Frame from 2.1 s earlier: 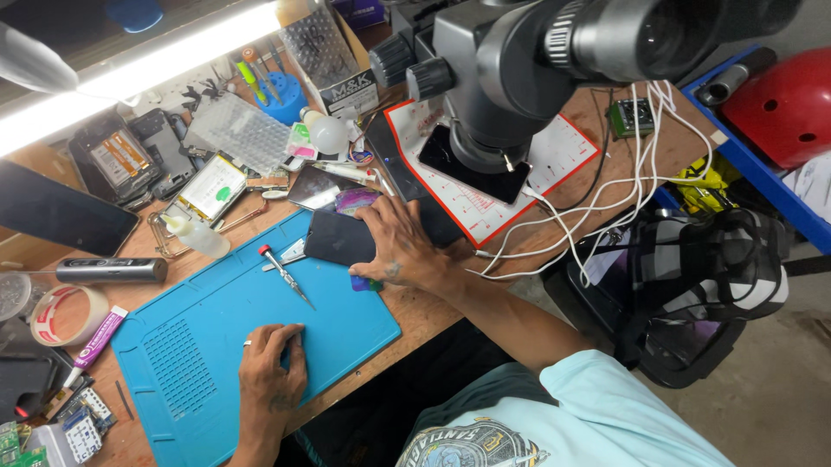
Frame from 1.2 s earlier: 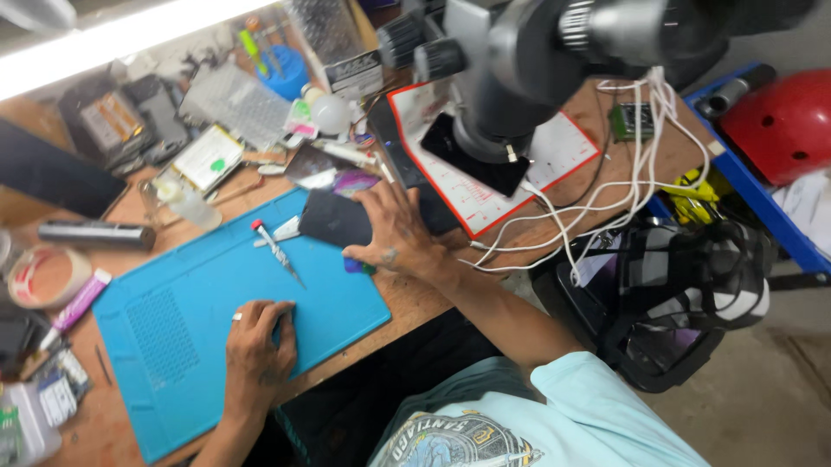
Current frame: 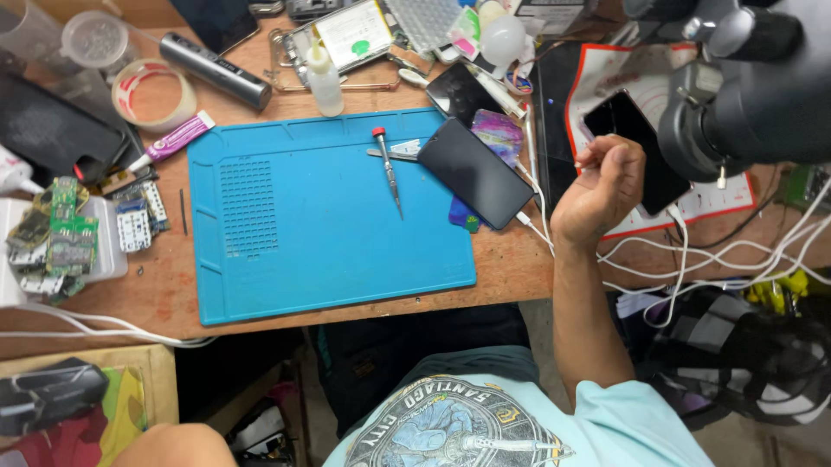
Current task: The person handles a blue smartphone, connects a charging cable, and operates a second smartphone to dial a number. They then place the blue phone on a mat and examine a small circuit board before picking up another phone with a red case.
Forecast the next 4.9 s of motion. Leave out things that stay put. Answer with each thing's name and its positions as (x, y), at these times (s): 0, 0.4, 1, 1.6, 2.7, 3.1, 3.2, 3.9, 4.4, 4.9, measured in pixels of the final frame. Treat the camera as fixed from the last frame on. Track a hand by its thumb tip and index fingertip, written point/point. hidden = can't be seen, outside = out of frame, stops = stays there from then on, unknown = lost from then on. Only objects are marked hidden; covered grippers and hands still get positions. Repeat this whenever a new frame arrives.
blue smartphone: (475, 174) (475, 174) (475, 174) (473, 166) (516, 146) stops
left hand: (270, 314)/(231, 317) (326, 265)/(310, 258) (337, 257)/(326, 257) (320, 272)/(310, 285) (423, 267)/(407, 276) stops
right hand: (624, 149)/(600, 151) (626, 143)/(605, 144) (608, 145)/(589, 147) (455, 214)/(496, 144) (488, 181)/(556, 137) stops

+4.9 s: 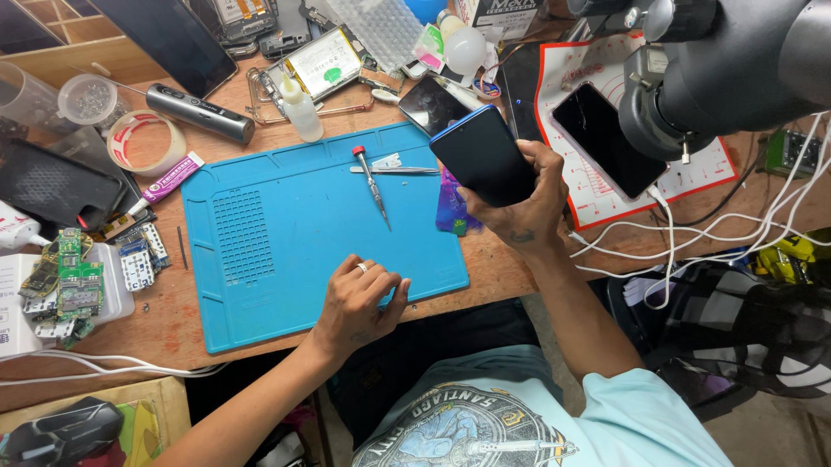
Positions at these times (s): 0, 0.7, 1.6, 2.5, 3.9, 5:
blue smartphone: (483, 157) (484, 157) (481, 154) (455, 166) (443, 196) (446, 203)
white charging cable: (599, 271) (599, 271) (599, 271) (599, 271) (519, 241) (518, 251)
left hand: (408, 280)/(393, 291) (407, 280)/(394, 292) (408, 279)/(393, 291) (407, 278)/(395, 288) (421, 198)/(403, 168) (418, 199)/(404, 169)
right hand: (463, 189)/(518, 146) (462, 187)/(518, 145) (458, 186)/(517, 136) (448, 202)/(482, 142) (476, 237)/(487, 224) (481, 241)/(489, 239)

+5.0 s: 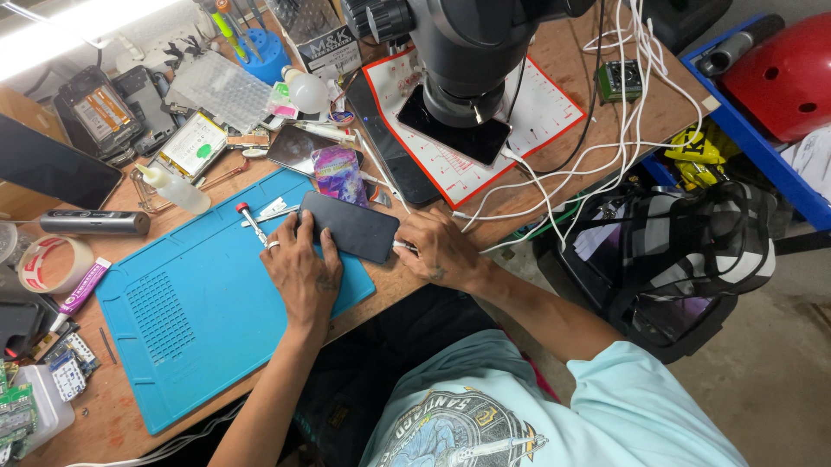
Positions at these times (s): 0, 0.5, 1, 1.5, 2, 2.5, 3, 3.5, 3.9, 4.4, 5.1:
blue smartphone: (349, 227) (362, 240) (370, 253) (374, 255) (373, 257) (367, 246) (367, 225) (364, 223) (368, 209) stops
white charging cable: (404, 245) (420, 258) (428, 264) (433, 268) (433, 266) (425, 250) (424, 230) (420, 231) (431, 220) stops
colorful purple card: (339, 175) (339, 175) (339, 175) (339, 175) (339, 175) (357, 183) (354, 166) stops
left hand: (325, 233)/(305, 212) (334, 240)/(319, 230) (406, 298)/(381, 229) (419, 296)/(401, 233) (426, 300)/(402, 227) (416, 278)/(390, 214) (389, 263)/(352, 202) (379, 247)/(342, 206) (329, 232)/(322, 214) (310, 288)/(308, 276) (311, 298)/(307, 287)
right hand: (395, 250)/(402, 245) (409, 260)/(416, 255) (420, 269)/(428, 262) (425, 273)/(430, 265) (422, 269)/(428, 264) (420, 255)/(422, 243) (421, 235)/(422, 224) (414, 238)/(416, 224) (396, 273)/(391, 262) (372, 288)/(369, 279) (336, 280)/(330, 266)

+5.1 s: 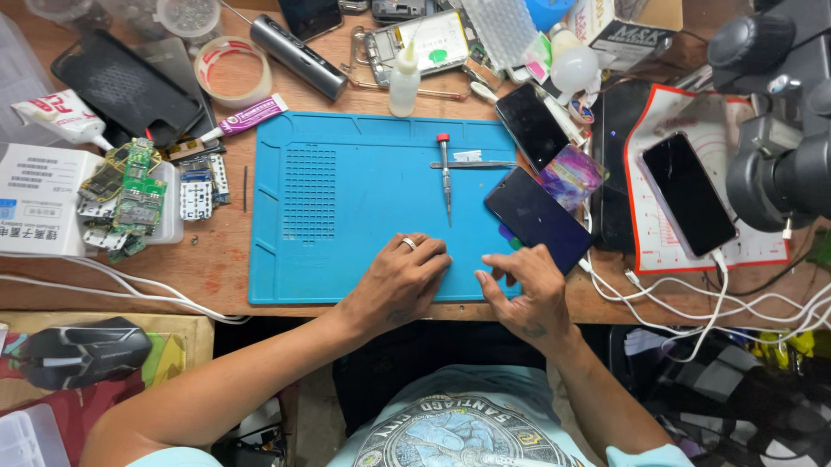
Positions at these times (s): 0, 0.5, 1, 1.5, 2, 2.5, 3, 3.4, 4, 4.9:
red-capped precision screwdriver: (445, 176) (433, 158) (403, 178) stops
small circuit board with copper foil: hidden hidden hidden hidden hidden hidden (464, 58) (476, 61) (426, 149) (382, 212)
bubble wrap sheet: (500, 29) (500, 29) (500, 29) (500, 29) (500, 29) (500, 29) (478, 3) outside (483, 71) (483, 71)
left hand: (439, 273)/(445, 262) (428, 275)/(431, 269) (423, 269)/(427, 263) (424, 271)/(425, 266) (423, 269)/(428, 260) (423, 267)/(429, 259) (424, 264)/(426, 262) (422, 265)/(425, 263) (403, 244)/(402, 235) (378, 220)/(370, 191)
right hand: (477, 274)/(483, 259) (423, 197)/(422, 170) (434, 189)/(423, 163) (426, 197)/(421, 178) (416, 207)/(413, 185) (457, 149)/(462, 126) (467, 80)/(484, 60) (465, 79)/(493, 51) (432, 157)/(439, 120) (417, 229)/(422, 174)

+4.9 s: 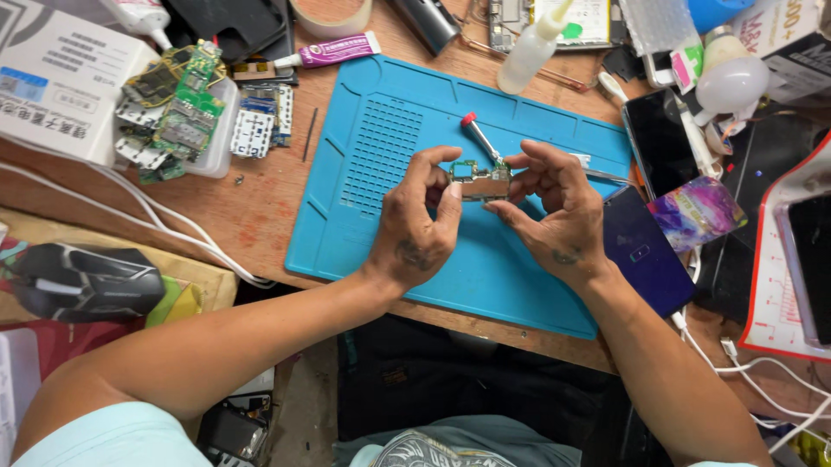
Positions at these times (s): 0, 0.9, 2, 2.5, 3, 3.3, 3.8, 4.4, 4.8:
small circuit board with copper foil: (479, 182) (485, 186) (493, 187) (483, 184) (482, 184) (478, 186) (483, 189) (478, 205) (484, 229)
left hand: (456, 189)/(456, 153) (453, 181)/(451, 208) (471, 188)/(478, 176) (460, 178)/(473, 176) (458, 176)/(470, 177) (451, 174)/(464, 174) (461, 190)/(458, 187) (466, 202)/(455, 215) (468, 221)/(467, 245)
right hand: (491, 210)/(521, 149) (505, 210)/(503, 181) (511, 194)/(522, 169) (505, 194)/(508, 177) (504, 199)/(508, 200) (503, 206)/(504, 203) (509, 207)/(511, 202) (508, 210)/(521, 188) (515, 206)/(515, 185)

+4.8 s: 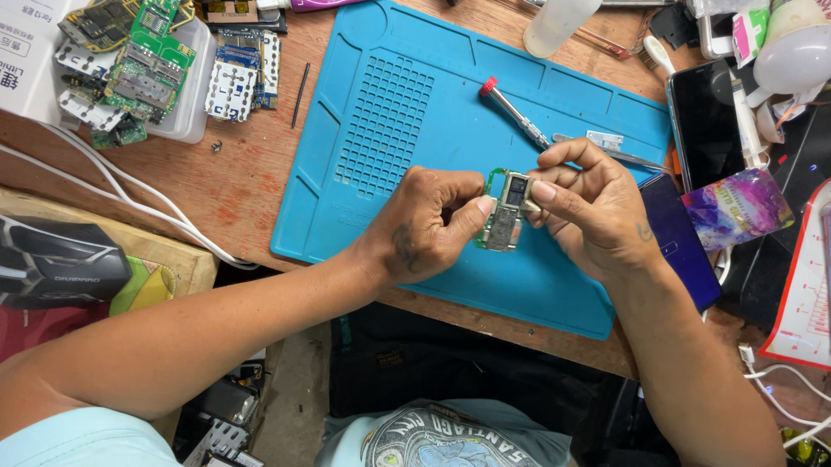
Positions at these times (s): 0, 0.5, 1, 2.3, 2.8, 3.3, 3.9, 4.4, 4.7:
small circuit board with copper foil: (505, 211) (501, 215) (486, 211) (487, 223) (498, 191) (498, 203) (497, 194) (511, 161) (543, 157)
left hand: (489, 202)/(484, 229) (488, 202)/(479, 231) (511, 192)/(482, 208) (488, 186)/(472, 216) (483, 184)/(468, 202) (497, 199)/(480, 208) (507, 188)/(483, 205) (513, 170)/(483, 137) (516, 183)/(489, 168)
right hand: (544, 186)/(545, 159) (542, 193)/(546, 173) (522, 200)/(532, 183) (525, 207)/(533, 182) (545, 186)/(540, 158) (521, 202)/(522, 176) (521, 196)/(516, 182) (536, 179)/(553, 179) (538, 186)/(562, 186)

